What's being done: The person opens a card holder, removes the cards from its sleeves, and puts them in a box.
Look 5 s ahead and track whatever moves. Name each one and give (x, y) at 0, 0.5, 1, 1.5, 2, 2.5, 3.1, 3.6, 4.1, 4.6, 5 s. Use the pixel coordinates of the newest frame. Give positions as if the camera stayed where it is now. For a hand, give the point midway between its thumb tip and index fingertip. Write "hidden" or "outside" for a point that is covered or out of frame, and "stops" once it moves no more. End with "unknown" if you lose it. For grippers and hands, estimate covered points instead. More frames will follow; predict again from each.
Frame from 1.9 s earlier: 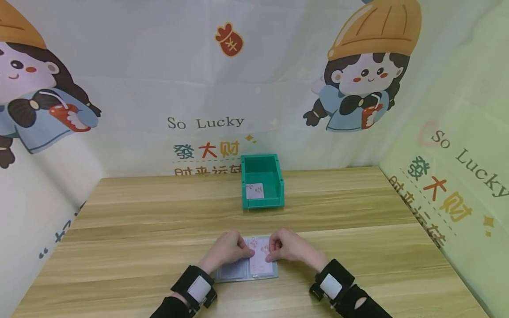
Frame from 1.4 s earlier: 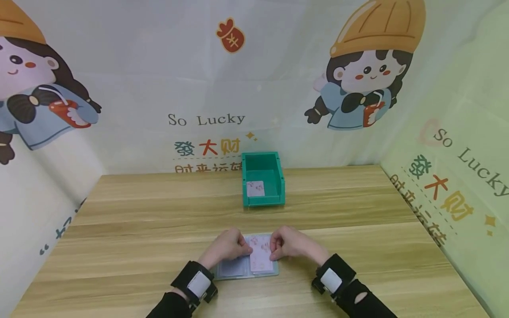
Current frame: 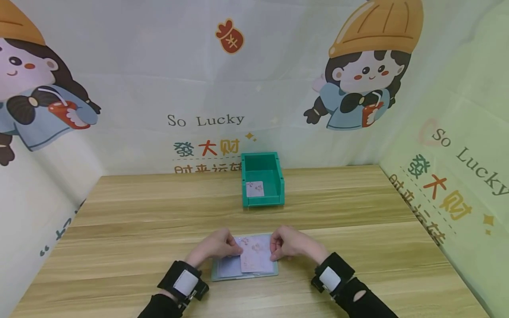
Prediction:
pink patterned card: (251, 254) (242, 252) (251, 242) (262, 238) (268, 226) (269, 215) (269, 198) (264, 185) (258, 180) (255, 184) (255, 188)
left hand: (234, 246) (228, 245) (236, 237) (245, 236) (250, 241) stops
right hand: (266, 249) (266, 249) (261, 236) (262, 233) (268, 223) (269, 212) (268, 197) (263, 185) (257, 179) (252, 183) (252, 183)

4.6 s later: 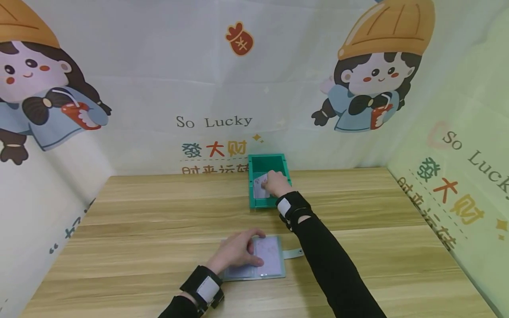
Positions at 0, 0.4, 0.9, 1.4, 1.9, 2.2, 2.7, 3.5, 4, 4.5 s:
right hand: (259, 184) (258, 184) (259, 182) (260, 188) (260, 203) (263, 215) (268, 237) stops

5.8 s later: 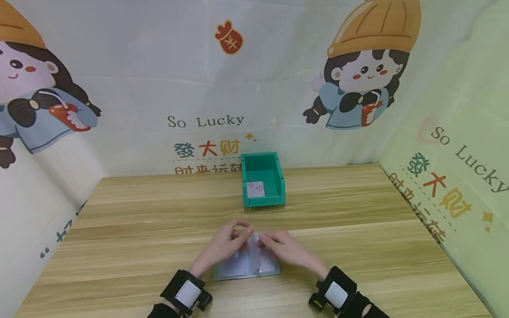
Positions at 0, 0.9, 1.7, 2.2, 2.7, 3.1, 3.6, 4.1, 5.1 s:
left hand: (246, 223) (227, 236) (226, 235) (246, 242) (247, 244) (247, 244) (245, 242) (246, 245) (243, 241)
right hand: (253, 237) (257, 243) (265, 249) stops

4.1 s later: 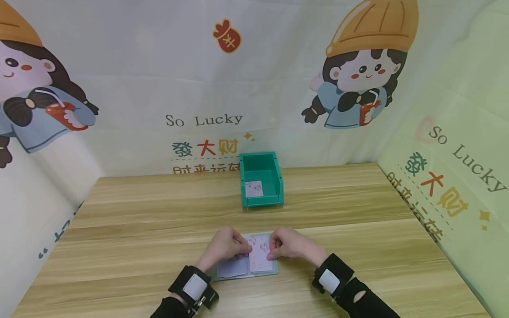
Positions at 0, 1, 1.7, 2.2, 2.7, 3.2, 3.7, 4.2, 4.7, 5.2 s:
pink patterned card: (260, 253) (256, 253) (246, 253) (238, 253) (246, 249) (259, 244) (264, 233) (265, 210) (260, 185) (256, 180)
left hand: (244, 244) (241, 240) (232, 243) (224, 242) (232, 238) (244, 236) (249, 239) stops
right hand: (264, 248) (264, 248) (265, 248) (265, 248) (262, 243) (261, 239) (265, 228) (266, 207) (261, 185) (255, 179)

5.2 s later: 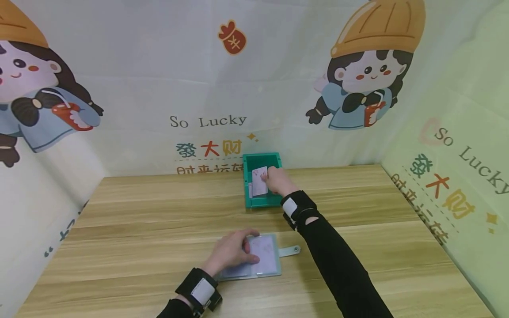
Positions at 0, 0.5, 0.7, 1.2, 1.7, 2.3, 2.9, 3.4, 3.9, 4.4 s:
right hand: (258, 180) (256, 184) (256, 183) (256, 184) (256, 191) (257, 224) (261, 242) (261, 239) stops

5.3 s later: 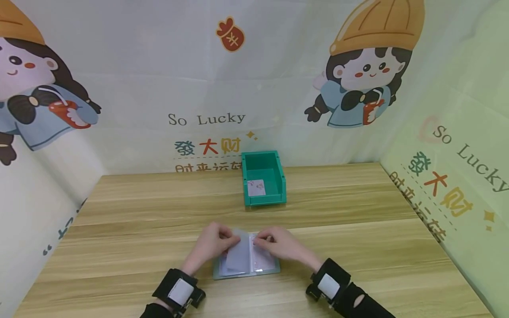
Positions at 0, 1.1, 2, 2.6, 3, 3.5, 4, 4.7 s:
left hand: (233, 236) (247, 242) stops
right hand: (250, 238) (265, 243) stops

